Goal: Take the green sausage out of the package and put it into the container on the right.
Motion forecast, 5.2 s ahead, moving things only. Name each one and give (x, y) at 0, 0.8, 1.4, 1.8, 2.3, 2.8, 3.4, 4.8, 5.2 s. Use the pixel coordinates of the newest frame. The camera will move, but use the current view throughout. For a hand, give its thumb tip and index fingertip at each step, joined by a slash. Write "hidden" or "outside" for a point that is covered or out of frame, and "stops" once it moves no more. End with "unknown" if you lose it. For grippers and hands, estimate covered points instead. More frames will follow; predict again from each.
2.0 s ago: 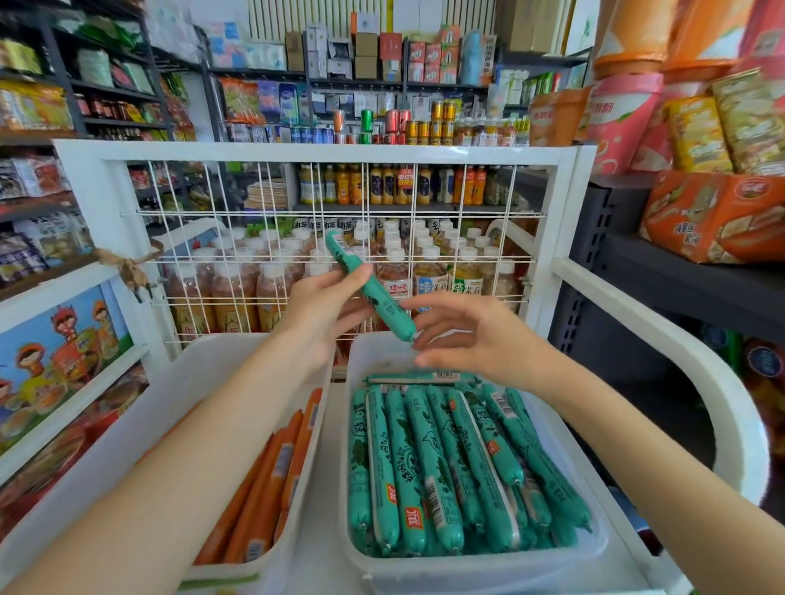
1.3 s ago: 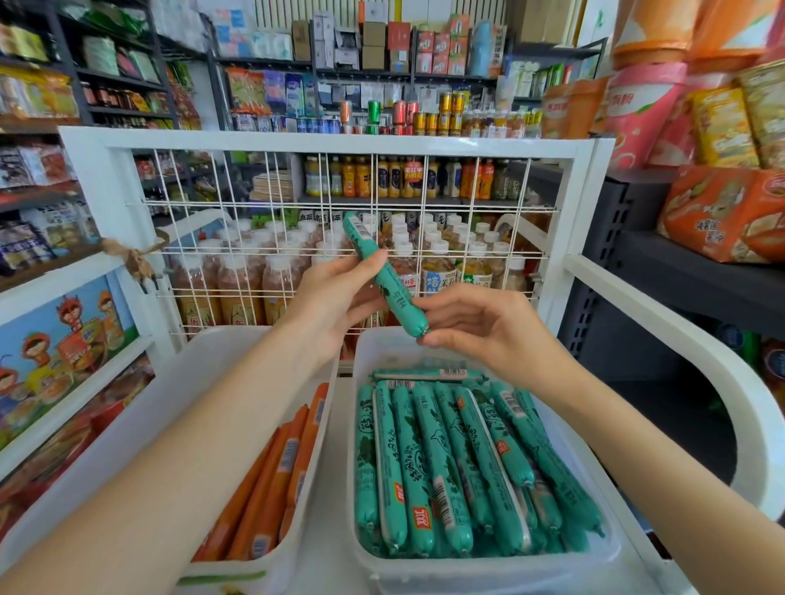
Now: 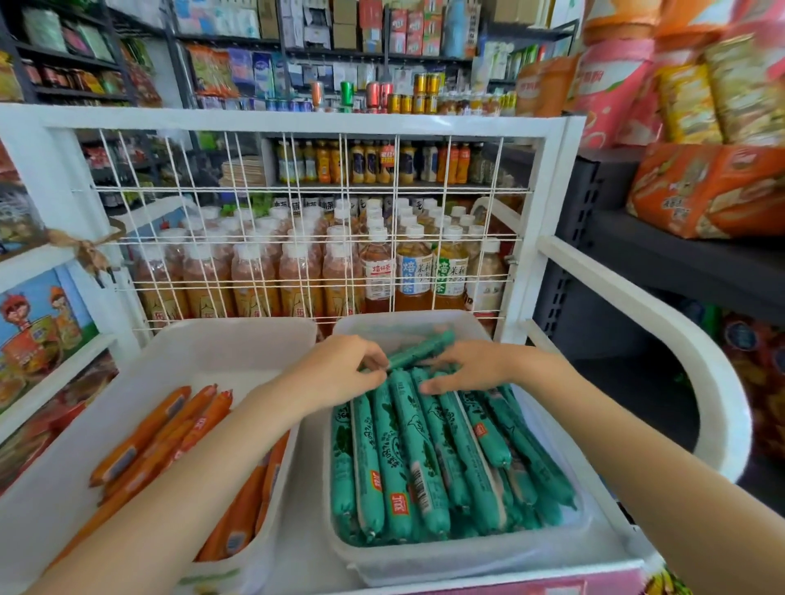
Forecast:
green sausage: (485, 428) (469, 439) (412, 335) (371, 335) (361, 332) (388, 304) (338, 282) (351, 271) (361, 273)
green sausage: (472, 460) (511, 425) (443, 324) (402, 326) (393, 328) (421, 305) (351, 257) (366, 250) (378, 258)
left hand: (389, 371)/(395, 361) (417, 367)/(421, 361) (448, 303)/(451, 286) (417, 328)/(420, 296) (407, 326)/(409, 290) (418, 313)/(407, 292) (331, 228)/(331, 237) (350, 217)/(345, 226) (361, 228)/(353, 239)
right hand: (414, 389)/(425, 375) (430, 356)/(437, 342) (406, 239)/(415, 223) (440, 247)/(421, 264) (442, 259)/(415, 264) (433, 264)/(433, 271) (415, 340)/(398, 288) (409, 343)/(391, 279) (401, 339)/(388, 292)

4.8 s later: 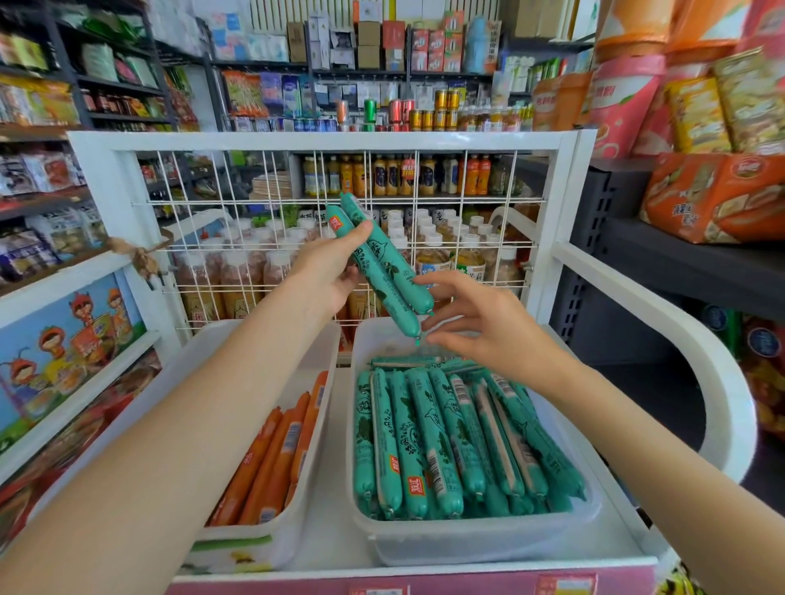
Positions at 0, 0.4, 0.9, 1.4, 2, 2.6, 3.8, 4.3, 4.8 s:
green sausage: (374, 272) (383, 274) (397, 271) (397, 266) (360, 295) (376, 329) outside outside outside
green sausage: (388, 254) (399, 260) (432, 277) (448, 292) (423, 303) hidden hidden hidden hidden
left hand: (373, 224)/(368, 233) (383, 235)/(376, 245) (412, 267)/(413, 264) (419, 257)/(409, 258) (379, 284)/(366, 286) (393, 328)/(376, 307) outside (784, 489)/(778, 469) (438, 401)/(450, 393)
right hand: (426, 339)/(410, 280) (419, 334)/(407, 291) (436, 329)/(428, 284) (442, 312)/(432, 285) (452, 287)/(439, 292) (468, 323)/(455, 314) outside outside (505, 382)/(489, 363)

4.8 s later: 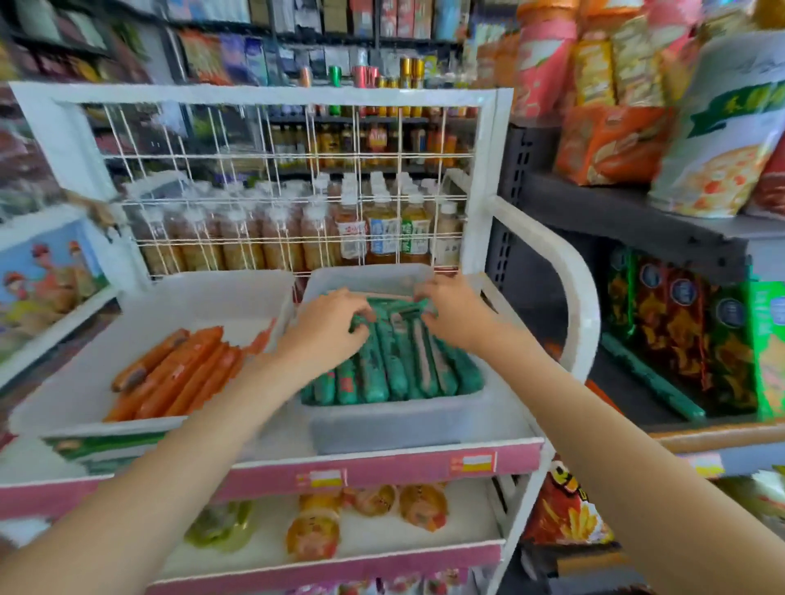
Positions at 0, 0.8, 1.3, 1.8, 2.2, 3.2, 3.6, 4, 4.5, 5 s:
green sausage: hidden (365, 288) (345, 236) (327, 238) (320, 215) (312, 224) (363, 288) hidden hidden hidden
pair of green sausages: (376, 354) (376, 354) (376, 354) (376, 354) (376, 354) (376, 354) (376, 354) (376, 354) (387, 325) (338, 225)
left hand: (365, 321)/(377, 316) (365, 272)/(365, 269) (355, 235)/(357, 209) (339, 238)/(341, 210) (319, 233)/(320, 200) (314, 221)/(314, 220) (324, 288)/(330, 288) (333, 292)/(340, 292) (354, 279)/(360, 277) (357, 227)/(363, 208)
right hand: (427, 308)/(417, 296) (350, 261)/(350, 220) (347, 210)/(345, 173) (345, 206)/(347, 184) (344, 199)/(336, 194) (351, 243)/(346, 227) (402, 272)/(396, 266) (367, 313)/(359, 306) (369, 270)/(369, 257) (325, 170)/(325, 127)

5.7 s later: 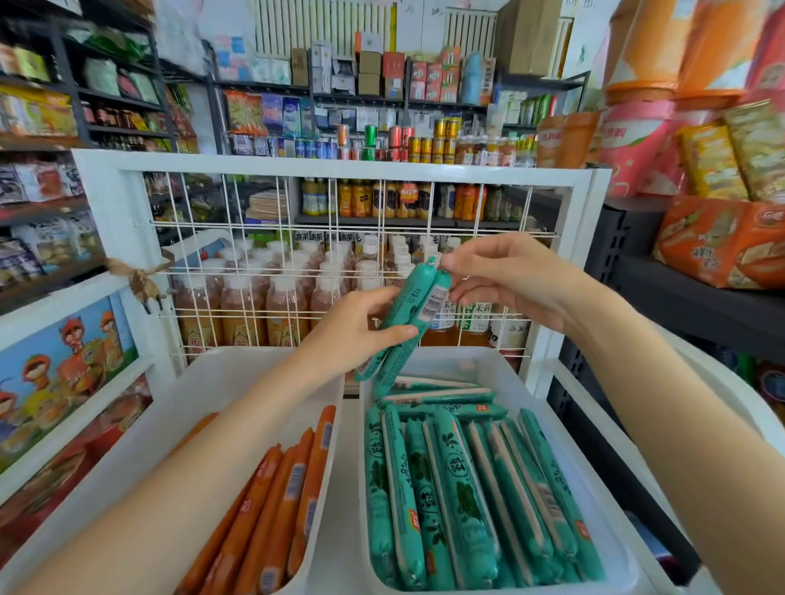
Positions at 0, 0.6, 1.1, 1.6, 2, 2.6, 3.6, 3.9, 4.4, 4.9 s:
pair of green sausages: (408, 325) (403, 320) (401, 314) (370, 291) (386, 297) (375, 298) (380, 312) (382, 311) (392, 306) (394, 309)
left hand: (419, 329)/(424, 293) (410, 325)/(417, 290) (410, 316)/(413, 284) (373, 272)/(371, 270) (397, 284)/(394, 276) (386, 276)/(382, 266) (385, 278)/(383, 284) (386, 280)/(382, 287) (401, 284)/(398, 277) (402, 283)/(393, 276)
right hand: (441, 266)/(438, 276) (441, 265)/(431, 270) (437, 274)/(434, 276) (405, 347)/(391, 295) (410, 347)/(393, 295) (416, 356)/(408, 315) (405, 373)/(397, 308) (406, 365)/(397, 318) (420, 360)/(419, 304) (419, 347)/(416, 301)

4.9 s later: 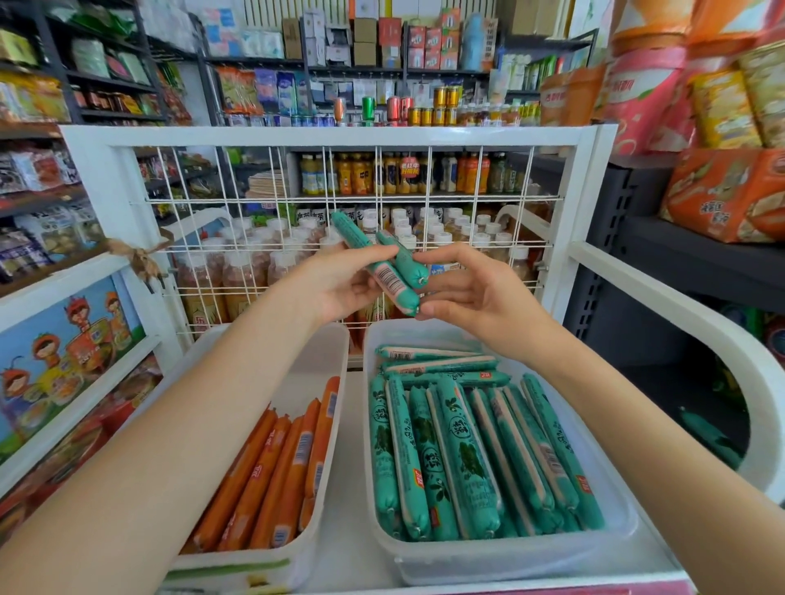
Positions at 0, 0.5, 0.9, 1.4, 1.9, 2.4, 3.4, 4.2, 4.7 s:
pair of green sausages: (385, 261) (434, 287) (443, 356) stops
green sausage: (467, 454) (467, 454) (467, 454) (464, 441) (444, 329) (434, 290) (408, 283) (403, 279) (405, 255)
left hand: (400, 250)/(392, 244) (424, 283)/(424, 286) (387, 348)/(389, 342) (405, 360)/(407, 355) (447, 336)/(453, 304) (435, 306)/(430, 259) (410, 280)/(409, 254) (410, 271)/(413, 260) (420, 256)/(379, 223)
right hand: (419, 311)/(414, 265) (479, 283)/(473, 273) (474, 326)/(458, 319) (437, 375)/(431, 355) (445, 286)/(440, 250) (471, 234)/(453, 252) (458, 299)/(444, 260) (433, 334)/(416, 292) (439, 312)/(432, 270)

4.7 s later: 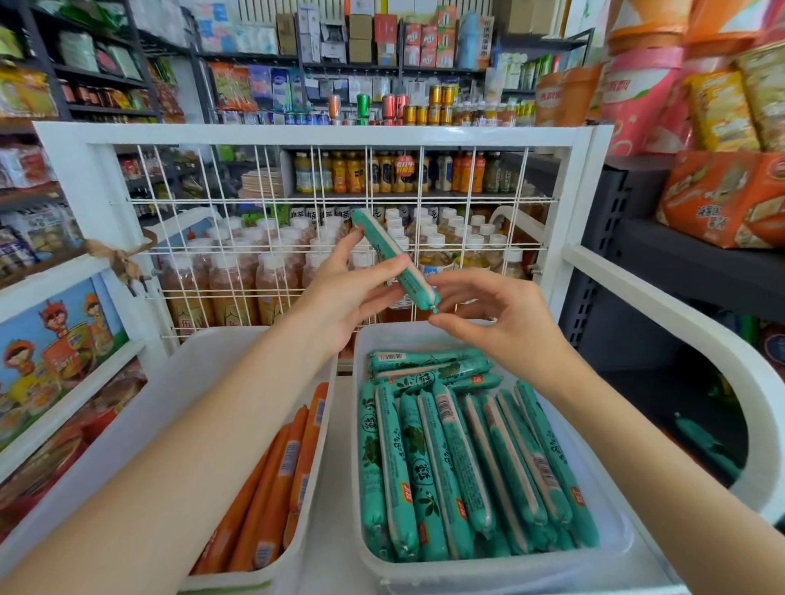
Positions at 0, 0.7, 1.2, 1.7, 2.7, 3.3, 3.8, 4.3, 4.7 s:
green sausage: (395, 260) (396, 278) (417, 370) hidden hidden hidden hidden hidden hidden
pair of green sausages: (385, 466) (385, 466) (385, 466) (390, 452) (419, 359) (425, 355) (428, 357) (385, 312) (380, 293)
left hand: (410, 261)/(369, 225) (414, 287)/(366, 253) (366, 363)/(376, 353) (355, 362)/(364, 351) (437, 346)/(439, 327) (445, 344)/(444, 329) (450, 347)/(448, 330) (384, 277)/(380, 281) (411, 308)/(415, 301)
right hand: (429, 320)/(422, 276) (435, 313)/(434, 295) (438, 331)/(430, 325) (372, 392)/(364, 369) (439, 281)/(430, 284) (408, 271)/(413, 282) (425, 271)/(425, 274) (420, 374)/(400, 300) (405, 348)/(399, 299)

